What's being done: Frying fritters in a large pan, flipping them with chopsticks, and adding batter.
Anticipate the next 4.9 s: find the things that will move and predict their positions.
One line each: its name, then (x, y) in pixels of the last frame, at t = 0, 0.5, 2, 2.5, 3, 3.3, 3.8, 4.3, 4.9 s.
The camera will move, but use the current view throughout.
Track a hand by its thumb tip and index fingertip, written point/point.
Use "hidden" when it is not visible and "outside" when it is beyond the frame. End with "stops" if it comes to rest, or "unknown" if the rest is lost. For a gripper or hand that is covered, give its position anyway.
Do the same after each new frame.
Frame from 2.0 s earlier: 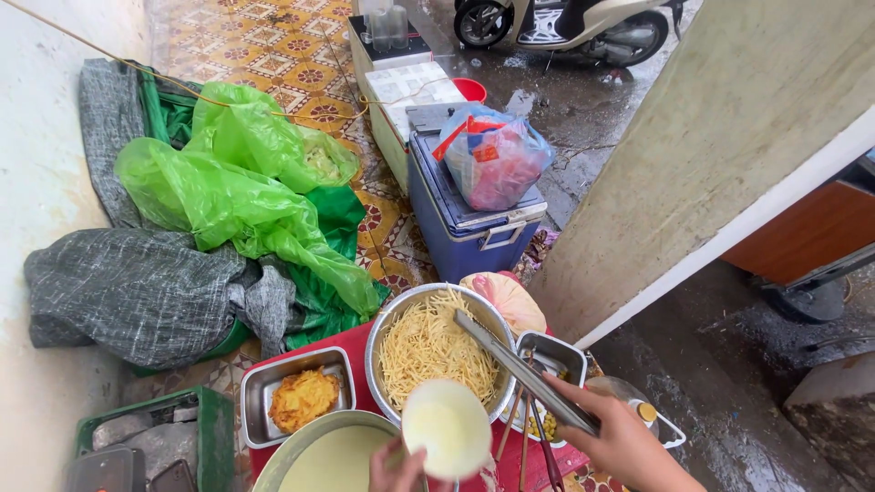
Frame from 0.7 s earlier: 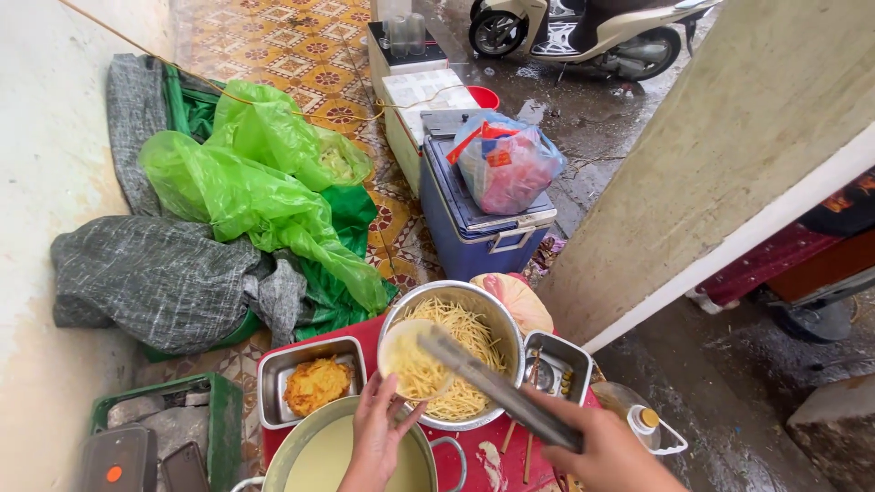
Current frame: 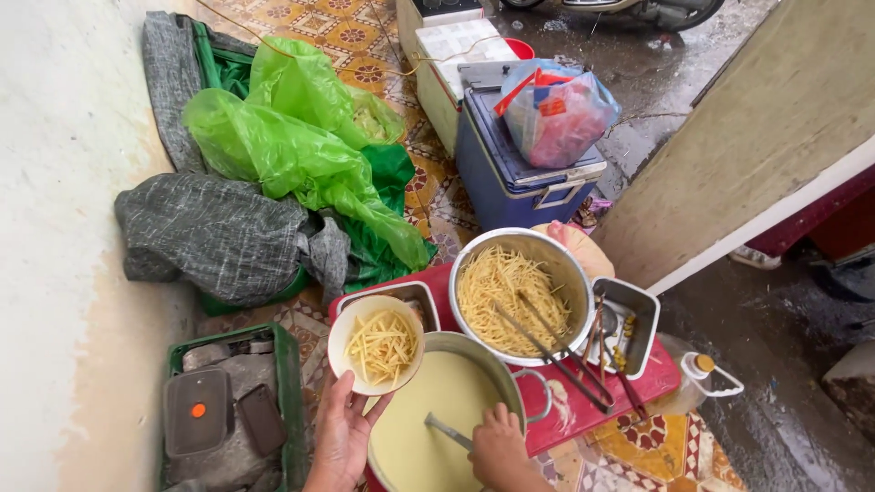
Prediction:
small white patterned bowl: (376, 344) (348, 370) (382, 381) (461, 352) (539, 323) (689, 371) outside hidden hidden
metal ladle: (448, 432) (466, 411) (484, 395) (525, 423) hidden hidden hidden hidden hidden
pair of long wooden chopsticks: (596, 344) (596, 344) (596, 344) (602, 333) (687, 296) outside hidden hidden hidden
left hand: (349, 376)/(347, 355) (318, 398)/(315, 374) (352, 405)/(347, 391) unknown
right hand: (469, 454)/(482, 435) (512, 458)/(501, 438) (544, 490)/(533, 467) (620, 359)/(611, 352) (677, 342)/(670, 336) outside unknown

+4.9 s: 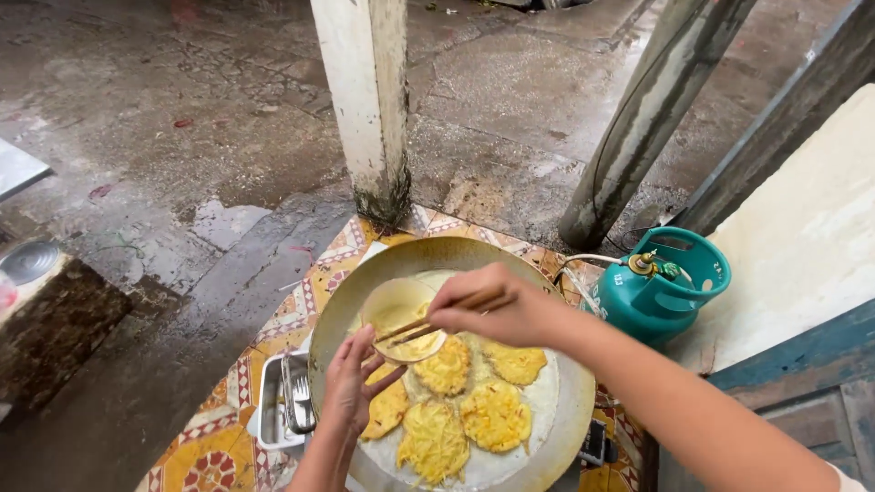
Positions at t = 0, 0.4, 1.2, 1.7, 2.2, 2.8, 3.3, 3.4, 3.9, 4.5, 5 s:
small white patterned bowl: (403, 320) (405, 311) (429, 294) (436, 285) (432, 272) (430, 272) (427, 272) (427, 272) (429, 273) stops
pair of long wooden chopsticks: (440, 318) (449, 272) (465, 279) (475, 297) (486, 289) (489, 291) (483, 288) (474, 286) (467, 292) (484, 288) (477, 287)
left hand: (374, 330)/(376, 330) (375, 316)/(372, 317) (416, 293)/(400, 293) (449, 299)/(425, 278) (440, 289)/(420, 261) (440, 288)/(412, 259) (436, 289)/(409, 261) (435, 289)/(408, 261) (431, 284)/(407, 265) (434, 302)/(421, 277) (428, 300)/(420, 274)
right hand: (435, 323)/(426, 323) (444, 299)/(438, 299) (452, 307)/(449, 313) (462, 313)/(459, 311) (482, 305)/(475, 312) (483, 308)/(478, 307) (482, 300)/(476, 306) (468, 299)/(465, 303) (458, 310)/(452, 309) (475, 303)/(472, 308) (471, 300)/(468, 311)

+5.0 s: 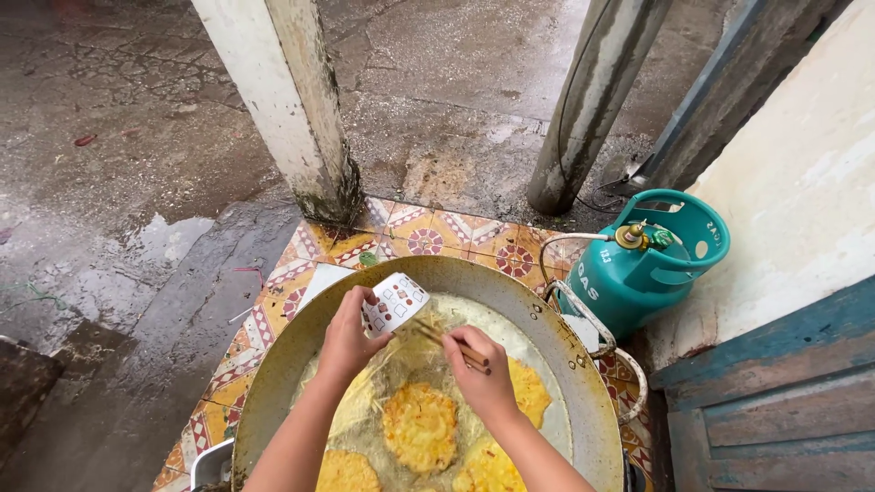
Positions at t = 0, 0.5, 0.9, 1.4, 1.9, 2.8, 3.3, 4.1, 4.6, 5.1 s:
small white patterned bowl: (394, 303) (382, 294) (387, 302) (385, 302) (382, 303) (389, 309) (402, 311) (377, 308) (341, 319) (296, 335)
pair of long wooden chopsticks: (451, 346) (447, 339) (475, 342) (448, 381) (447, 375) (447, 395) (452, 374) (441, 364) (454, 363) (462, 371)
left hand: (391, 338)/(375, 308) (384, 327)/(357, 300) (391, 331)/(364, 310) (389, 329)/(361, 310) (389, 329)/(357, 312) (370, 307)/(343, 288) (398, 340)/(379, 307) (376, 342)/(358, 313) (351, 343)/(308, 336) (297, 352)/(256, 363)
right hand: (446, 338)/(444, 351) (442, 333)/(438, 340) (470, 338)/(465, 344) (440, 383)/(435, 382) (437, 380)/(432, 376) (454, 416)/(436, 395) (449, 375)/(444, 382) (436, 371)/(432, 363) (453, 373)/(444, 359) (457, 368)/(451, 377)

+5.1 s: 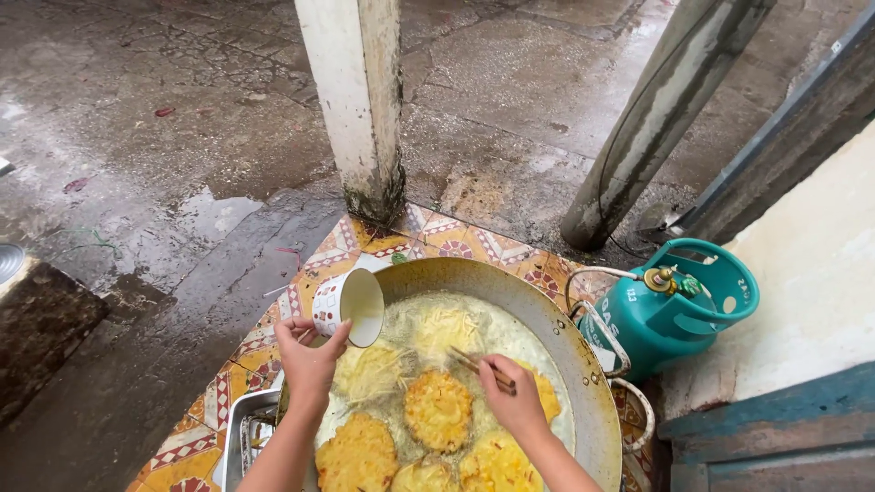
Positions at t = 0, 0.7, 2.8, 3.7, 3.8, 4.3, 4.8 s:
small white patterned bowl: (349, 307) (278, 355) outside outside stops
pair of long wooden chopsticks: (483, 370) (416, 320) outside outside outside outside outside
left hand: (346, 323)/(310, 325) (262, 382)/(234, 401) outside outside outside unknown
right hand: (479, 366)/(472, 374) (424, 314)/(416, 320) outside outside outside outside outside

